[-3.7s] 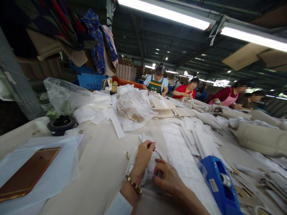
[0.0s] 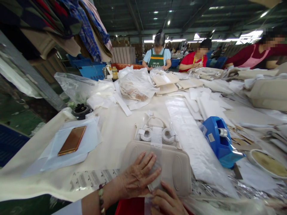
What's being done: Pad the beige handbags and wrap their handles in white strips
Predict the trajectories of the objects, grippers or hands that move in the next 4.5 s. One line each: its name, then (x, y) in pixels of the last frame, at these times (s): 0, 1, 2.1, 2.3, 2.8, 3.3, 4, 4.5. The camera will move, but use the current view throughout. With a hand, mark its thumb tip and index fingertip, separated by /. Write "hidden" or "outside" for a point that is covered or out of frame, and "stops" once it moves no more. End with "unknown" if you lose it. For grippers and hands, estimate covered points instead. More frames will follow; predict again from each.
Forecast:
beige handbag: (157, 162) (158, 144) stops
white wrapping strip: (156, 156) (159, 164) (159, 169) (159, 168) (162, 167) (159, 145) (159, 143) (160, 143)
left hand: (151, 192)/(160, 172) (163, 161)/(162, 142) (162, 161)/(161, 138) (161, 161)/(161, 138) (161, 158)/(161, 138) (158, 152)/(160, 146) (155, 155)/(155, 159) (156, 150)/(160, 142)
right hand: (154, 205)/(152, 208) (166, 192)/(159, 195) (167, 193)/(159, 197) (167, 194)/(158, 198) (174, 169)/(165, 173) (159, 133)/(157, 137) (158, 133)/(160, 138) (160, 131)/(160, 134)

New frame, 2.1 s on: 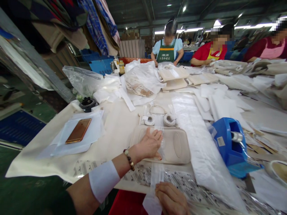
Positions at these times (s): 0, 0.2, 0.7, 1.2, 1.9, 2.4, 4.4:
white wrapping strip: (157, 168) (157, 167) (160, 166) (159, 144) (160, 141) stops
left hand: (161, 160)/(162, 136) (161, 160)/(162, 136) (161, 157)/(162, 137) (158, 151)/(161, 145) (155, 153)/(154, 158) (157, 148)/(162, 141) (156, 147)/(161, 141)
right hand: (162, 193)/(153, 197) (162, 195)/(153, 197) (171, 172)/(161, 174) (161, 132)/(159, 135) (160, 131)/(161, 136) (162, 129)/(162, 132) (192, 164)/(197, 174)

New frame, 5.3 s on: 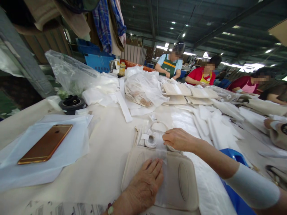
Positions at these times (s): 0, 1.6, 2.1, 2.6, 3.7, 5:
white wrapping strip: (161, 170) hidden hidden (162, 165) stops

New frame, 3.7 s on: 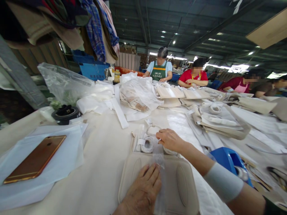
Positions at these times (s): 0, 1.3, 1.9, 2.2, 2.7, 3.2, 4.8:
white wrapping strip: (160, 170) (157, 170) (158, 174) (157, 176) (159, 175) (160, 172) hidden
piece of clear tape: hidden outside outside (220, 201) (158, 157) (157, 157) hidden
left hand: (157, 192)/(161, 175) (159, 190)/(163, 178) (160, 192)/(164, 179) (159, 190)/(163, 178) (163, 195)/(163, 177) (163, 194)/(163, 177) unknown
right hand: (160, 145)/(159, 144) (270, 199)/(258, 204) outside unknown

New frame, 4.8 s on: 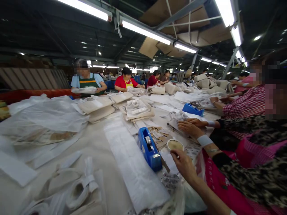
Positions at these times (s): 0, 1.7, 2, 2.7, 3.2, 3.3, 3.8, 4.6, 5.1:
brown hang tag with string: hidden hidden hidden (130, 135) (78, 195) (75, 207) (68, 199) (62, 210) (93, 150)
right hand: (172, 153)/(169, 154) (159, 117)/(160, 117) (161, 109)/(161, 111) (136, 110)/(138, 113) (60, 160)/(67, 163) (56, 167)/(64, 167) (50, 178)/(57, 179) outside/(60, 213) (92, 149)/(94, 155)

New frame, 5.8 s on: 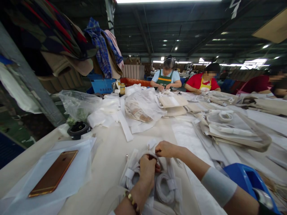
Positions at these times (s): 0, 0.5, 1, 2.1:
brown hang tag with string: hidden hidden (162, 157) (170, 167)
left hand: (156, 160)/(157, 157) (160, 162)/(157, 160) (161, 164)/(159, 165) (167, 178)/(166, 167)
right hand: (154, 157)/(157, 156) (163, 147)/(162, 150) (161, 157)/(163, 157) unknown

